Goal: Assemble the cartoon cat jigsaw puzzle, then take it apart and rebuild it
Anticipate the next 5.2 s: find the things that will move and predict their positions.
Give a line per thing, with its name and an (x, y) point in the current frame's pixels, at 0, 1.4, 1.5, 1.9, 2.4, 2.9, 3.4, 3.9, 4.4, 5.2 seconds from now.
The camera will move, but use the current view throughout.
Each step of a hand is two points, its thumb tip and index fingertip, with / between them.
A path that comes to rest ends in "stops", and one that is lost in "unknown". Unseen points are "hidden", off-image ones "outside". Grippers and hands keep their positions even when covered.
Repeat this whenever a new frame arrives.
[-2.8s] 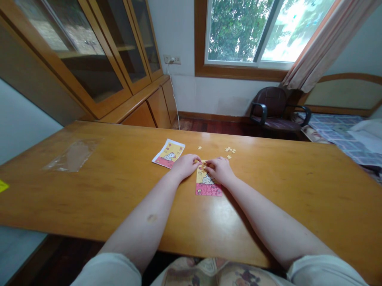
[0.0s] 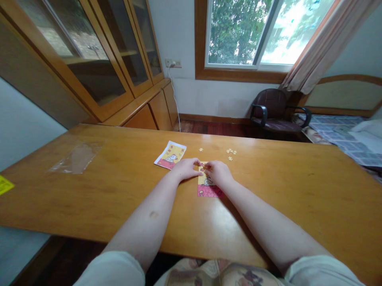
small yellow jigsaw piece: (228, 151) hidden hidden (225, 154) (227, 157) (209, 165) (207, 168) (208, 171) (208, 171) (206, 167)
right hand: (205, 171)/(205, 168) (223, 159)/(220, 157) (231, 155)/(225, 152) (229, 156)/(224, 154) (228, 158)/(228, 156) (211, 168)/(209, 165) (209, 171)/(206, 170) (210, 175)/(208, 172) (209, 174)/(209, 173) (208, 168)/(208, 167)

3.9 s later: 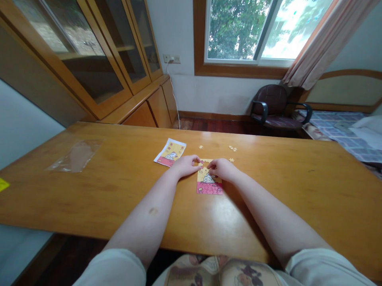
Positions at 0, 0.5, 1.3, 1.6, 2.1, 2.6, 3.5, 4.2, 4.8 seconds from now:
small yellow jigsaw piece: (208, 168) (208, 168) (206, 165) (204, 163) (206, 162) (206, 163) (217, 162) (210, 167) (206, 165)
right hand: (210, 172)/(208, 169) (209, 171)/(209, 170) (208, 165)/(208, 164) (207, 163)/(207, 162) (210, 162)/(207, 163) (210, 164)/(207, 165) (221, 166)/(217, 166) (212, 172)/(210, 171) (208, 167)/(207, 167)

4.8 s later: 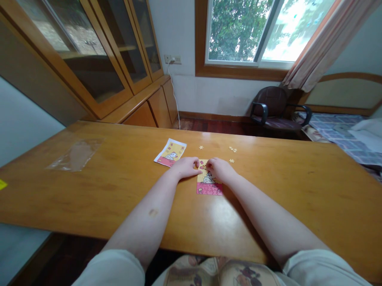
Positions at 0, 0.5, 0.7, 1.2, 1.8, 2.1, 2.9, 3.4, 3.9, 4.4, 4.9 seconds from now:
small yellow jigsaw piece: (201, 147) (201, 147) (201, 147) (201, 147) (201, 147) (201, 147) (201, 147) (207, 149) (213, 151) hidden hidden
left hand: (201, 172)/(198, 168) (201, 172)/(198, 168) (201, 172)/(198, 168) (199, 169)/(203, 166) (201, 168)/(203, 168) (202, 166)/(202, 166) (200, 156)/(200, 147) (205, 155)/(206, 148) (211, 153)/(213, 150) (211, 179)/(205, 161) (211, 180)/(206, 162)
right hand: (208, 167)/(207, 168) (206, 165)/(205, 167) (207, 166)/(206, 167) (210, 166)/(207, 167) (210, 168)/(206, 169) (218, 159)/(214, 158) (228, 154)/(231, 146) (226, 157)/(221, 156) (229, 154)/(226, 154) (219, 157)/(215, 158) (218, 158)/(216, 157)

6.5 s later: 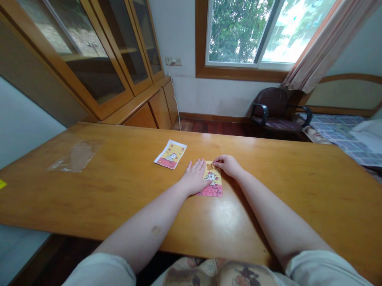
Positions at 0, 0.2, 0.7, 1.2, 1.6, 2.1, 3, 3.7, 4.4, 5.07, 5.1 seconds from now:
small yellow jigsaw piece: hidden hidden hidden hidden hidden hidden (227, 158) (225, 159) (214, 165) stops
right hand: (214, 164)/(213, 164) (215, 163)/(213, 163) (216, 161)/(213, 160) (219, 165)/(215, 167) (218, 165)/(214, 167) (219, 165)/(216, 167) (233, 154)/(230, 155) (227, 160)/(228, 160) (216, 168)/(215, 166) stops

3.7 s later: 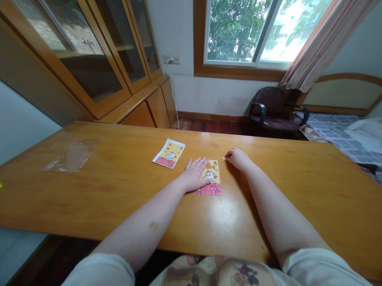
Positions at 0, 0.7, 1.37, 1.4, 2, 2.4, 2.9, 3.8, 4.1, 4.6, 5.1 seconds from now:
small yellow jigsaw piece: (224, 158) (212, 164) (211, 164) (211, 164) (212, 166) (212, 166) (212, 166) (212, 166) (212, 166) (212, 166) hidden
small yellow jigsaw piece: hidden hidden hidden hidden hidden hidden hidden (228, 159) (227, 160) (220, 161) (207, 164)
left hand: (212, 182)/(210, 160) (211, 183)/(210, 162) (211, 183)/(211, 165) (211, 183)/(211, 165) (210, 182)/(211, 168) (210, 182)/(211, 169) (210, 181)/(211, 164) (208, 178)/(206, 160) unknown
right hand: (226, 159)/(226, 159) (215, 166)/(213, 165) (214, 166)/(212, 165) (214, 166)/(212, 165) (222, 167)/(216, 167) (220, 169)/(214, 169) (222, 168)/(217, 168) (230, 162)/(230, 161) (230, 163)/(229, 163) (224, 164)/(220, 161) (208, 167)/(207, 166)

